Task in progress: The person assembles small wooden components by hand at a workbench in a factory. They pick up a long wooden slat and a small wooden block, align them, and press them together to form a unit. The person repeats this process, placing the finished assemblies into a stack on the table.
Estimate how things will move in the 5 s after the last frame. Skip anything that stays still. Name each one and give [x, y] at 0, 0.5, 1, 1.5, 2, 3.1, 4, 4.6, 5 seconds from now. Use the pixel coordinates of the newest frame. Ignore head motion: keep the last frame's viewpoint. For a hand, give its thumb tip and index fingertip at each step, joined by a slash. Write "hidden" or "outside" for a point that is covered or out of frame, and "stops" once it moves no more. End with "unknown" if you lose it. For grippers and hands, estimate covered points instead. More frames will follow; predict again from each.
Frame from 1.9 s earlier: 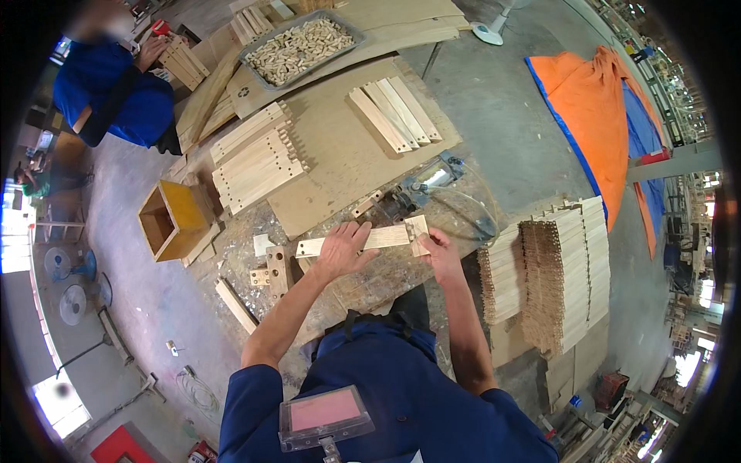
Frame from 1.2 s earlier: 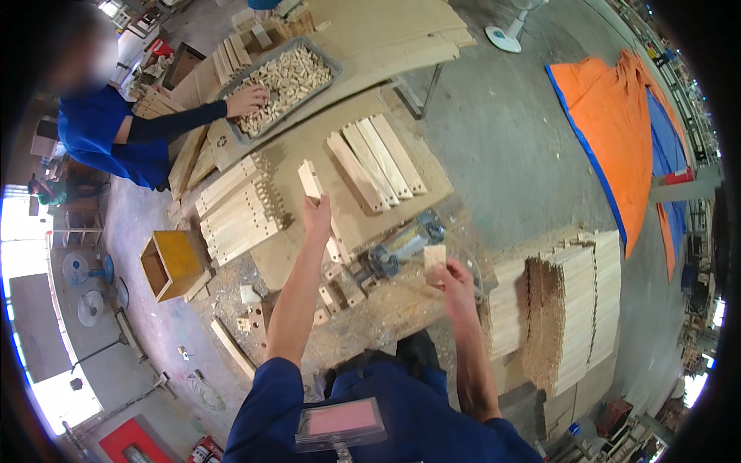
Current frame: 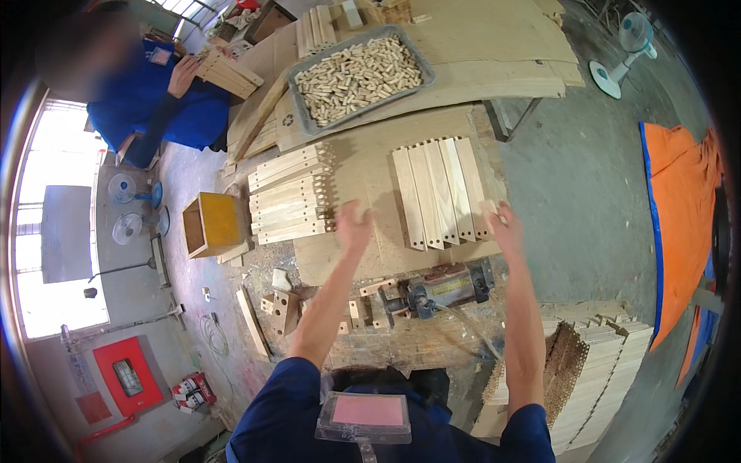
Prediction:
small wooden block: [490, 215] [503, 321] [470, 398] [453, 390] [421, 364] [402, 361] [405, 339] [430, 342] [413, 354]
drilled wooden slat: [295, 233] [282, 255] [327, 318] [327, 322] [328, 323] [327, 339] [342, 328] [384, 213] [386, 212]
left hand: [368, 209]/[356, 199] [299, 251]/[295, 239] [350, 308]/[356, 298] [352, 337]/[343, 301] [352, 339]/[345, 306] [350, 349]/[351, 325] [362, 329]/[360, 301] [384, 206]/[374, 199] [289, 248]/[287, 235]
right hand: [491, 211]/[497, 208] [506, 322]/[505, 318] [472, 403]/[472, 398] [455, 395]/[456, 391] [423, 366]/[423, 362] [404, 363]/[406, 357] [407, 339]/[407, 332] [432, 344]/[432, 337] [416, 356]/[415, 350]

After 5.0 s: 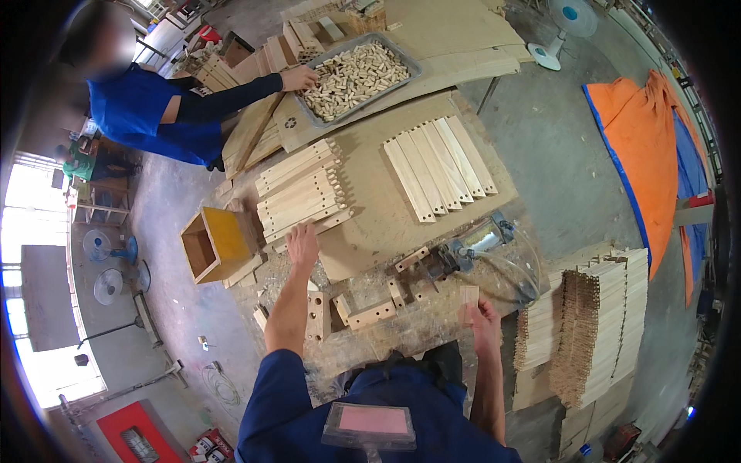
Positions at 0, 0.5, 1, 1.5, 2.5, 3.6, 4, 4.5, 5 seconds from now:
small wooden block: [468, 303] [460, 334] [446, 330] [447, 313] [447, 311] [484, 282] [490, 284] [472, 278] [477, 303]
drilled wooden slat: [314, 230] [370, 292] [372, 299] [373, 302] [370, 301] [378, 216] [395, 187] stops
drilled wooden slat: hidden hidden hidden hidden hidden hidden [311, 220] [303, 222] [372, 274]
left hand: [314, 235]/[311, 222] [371, 289]/[378, 276] [389, 316]/[378, 282] [389, 320]/[377, 286] [393, 322]/[379, 287] [387, 208]/[378, 206] [385, 191]/[367, 182] [318, 219]/[312, 210] [381, 267]/[388, 255]
right hand: [472, 304]/[468, 299] [464, 333]/[461, 327] [451, 328]/[448, 324] [449, 313]/[447, 309] [450, 313]/[449, 308] [487, 284]/[483, 277] [492, 282]/[489, 278] [476, 279]/[473, 276] [479, 306]/[477, 300]

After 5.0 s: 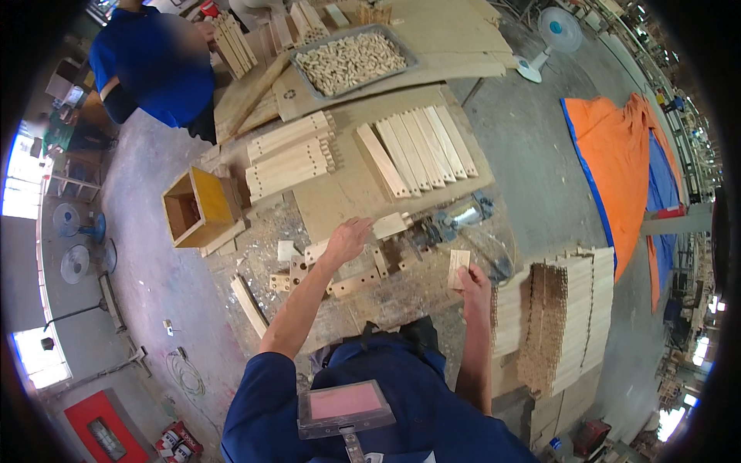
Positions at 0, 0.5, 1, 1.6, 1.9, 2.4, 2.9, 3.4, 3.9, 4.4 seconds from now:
small wooden block: [459, 269] [444, 285] [445, 266] [414, 278] [429, 270] [413, 186] [434, 178] [458, 147] [475, 195] [507, 250]
drilled wooden slat: [355, 238] [355, 265] [353, 269] [353, 269] [355, 268] [347, 209] [353, 168] [368, 164] stops
drilled wooden slat: hidden hidden hidden hidden hidden hidden hidden [285, 186] [285, 185] [359, 250]
left hand: [365, 232]/[372, 221] [372, 263]/[370, 249] [374, 285]/[362, 252] [370, 288]/[364, 253] [376, 284]/[367, 251] [356, 213]/[337, 196] [358, 165]/[338, 160] [367, 170]/[356, 162] [289, 192]/[287, 178] [367, 243]/[368, 234]
right hand: [461, 270]/[458, 266] [449, 283]/[445, 279] [448, 266]/[445, 262] [417, 278]/[414, 275] [432, 266]/[429, 265] [407, 187]/[409, 184] [428, 177]/[430, 177] [454, 142]/[458, 145] [478, 190]/[476, 192] [514, 249]/[511, 248]

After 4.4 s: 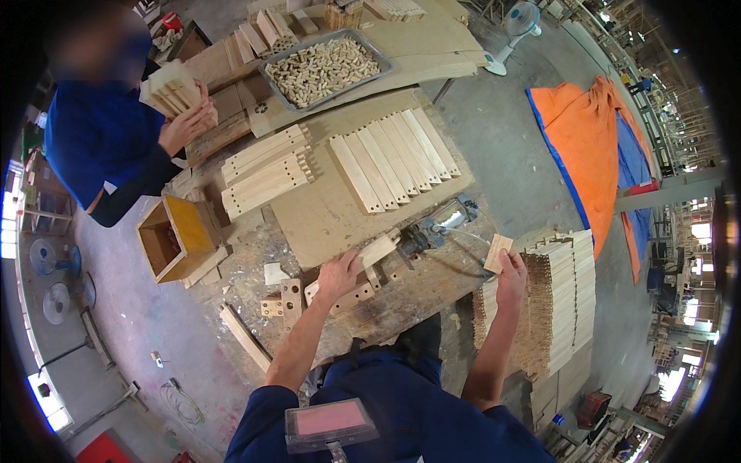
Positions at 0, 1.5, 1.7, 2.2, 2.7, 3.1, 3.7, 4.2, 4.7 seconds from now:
small wooden block: [498, 252] [411, 310] [411, 309] [434, 279] [429, 274] [450, 251] [438, 258] [429, 261] [423, 297]
drilled wooden slat: [351, 267] [346, 287] [346, 288] [358, 280] [374, 280] [350, 184] [355, 175] stops
drilled wooden slat: hidden hidden hidden hidden hidden [273, 185] [268, 190] [350, 242] [348, 287]
left hand: [359, 260]/[358, 251] [362, 304]/[344, 273] [362, 305]/[345, 274] [373, 288]/[361, 267] [387, 290]/[379, 267] [358, 177]/[341, 177] [282, 192]/[270, 180] [343, 236]/[344, 226] [364, 278]/[354, 271]
right hand: [504, 251]/[501, 251] [411, 307]/[409, 310] [413, 305]/[410, 307] [436, 276]/[432, 273] [431, 270]/[426, 264] [450, 250]/[446, 244] [440, 256]/[436, 253] [429, 266]/[426, 267] [424, 298]/[420, 295]

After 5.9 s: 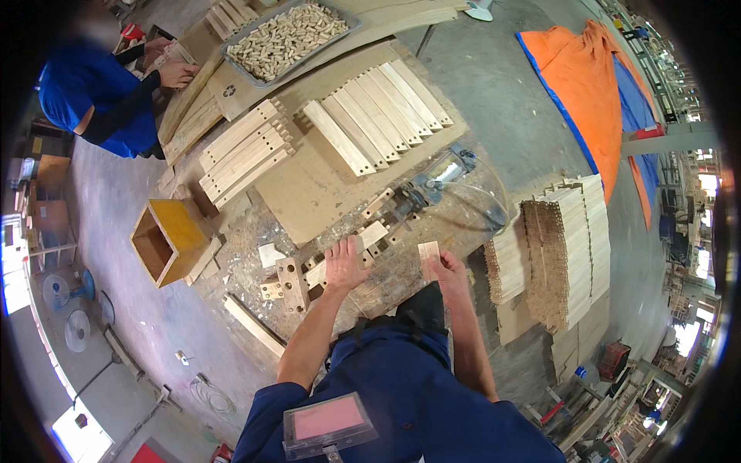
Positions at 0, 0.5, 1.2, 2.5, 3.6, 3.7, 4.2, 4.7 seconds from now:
small wooden block: [430, 259] [428, 256] [437, 248] [484, 179] [457, 250] [451, 253] [444, 249] [435, 248]
drilled wooden slat: [345, 255] [344, 256] [375, 256] [345, 139] [338, 139] stops
left hand: [369, 267]/[350, 234] [369, 268]/[351, 235] [398, 265]/[396, 236] [355, 123]/[318, 123] [358, 236]/[357, 232] [357, 241]/[353, 235] [371, 268]/[353, 236] [372, 268]/[354, 235]
right hand: [432, 256]/[427, 251] [431, 252]/[426, 248] [441, 241]/[434, 241] [488, 175]/[482, 177] [460, 247]/[454, 242] [456, 250]/[449, 246] [449, 245]/[443, 241] [438, 243]/[432, 240]

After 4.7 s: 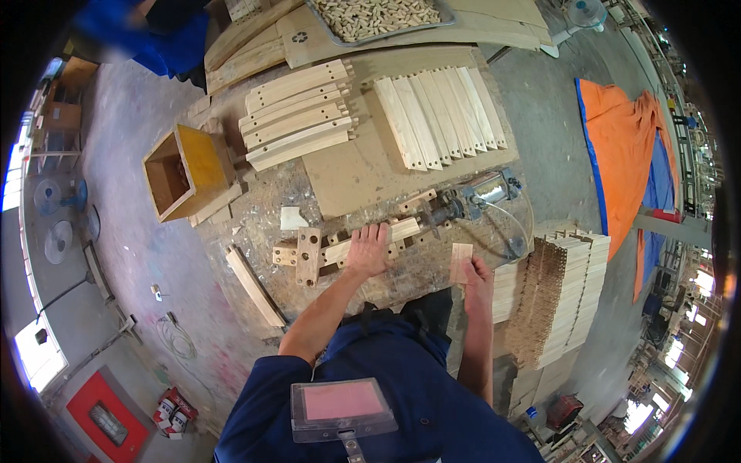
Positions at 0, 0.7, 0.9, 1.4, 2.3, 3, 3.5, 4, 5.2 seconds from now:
small wooden block: [461, 262] [464, 265] [465, 260] [468, 250] [508, 191] [494, 197] [516, 184] [524, 190] [507, 219]
drilled wooden slat: [370, 241] [373, 240] [385, 245] [421, 248] [466, 203] [457, 214] [470, 186] [414, 119] [408, 126]
drilled wooden slat: hidden hidden hidden hidden hidden [314, 144] [314, 144] [314, 144] [379, 207]
left hand: [391, 261]/[384, 223] [395, 256]/[385, 221] [407, 254]/[399, 225] [434, 260]/[432, 233] [469, 217]/[470, 187] [461, 225]/[462, 193] [476, 181]/[453, 151] [435, 103]/[406, 84] [389, 194]/[383, 193]
right hand: [466, 259]/[460, 253] [472, 261]/[463, 255] [473, 255]/[465, 250] [473, 244]/[465, 240] [512, 187]/[504, 187] [498, 192]/[490, 192] [520, 180]/[510, 178] [530, 186]/[521, 186] [514, 214]/[505, 211]

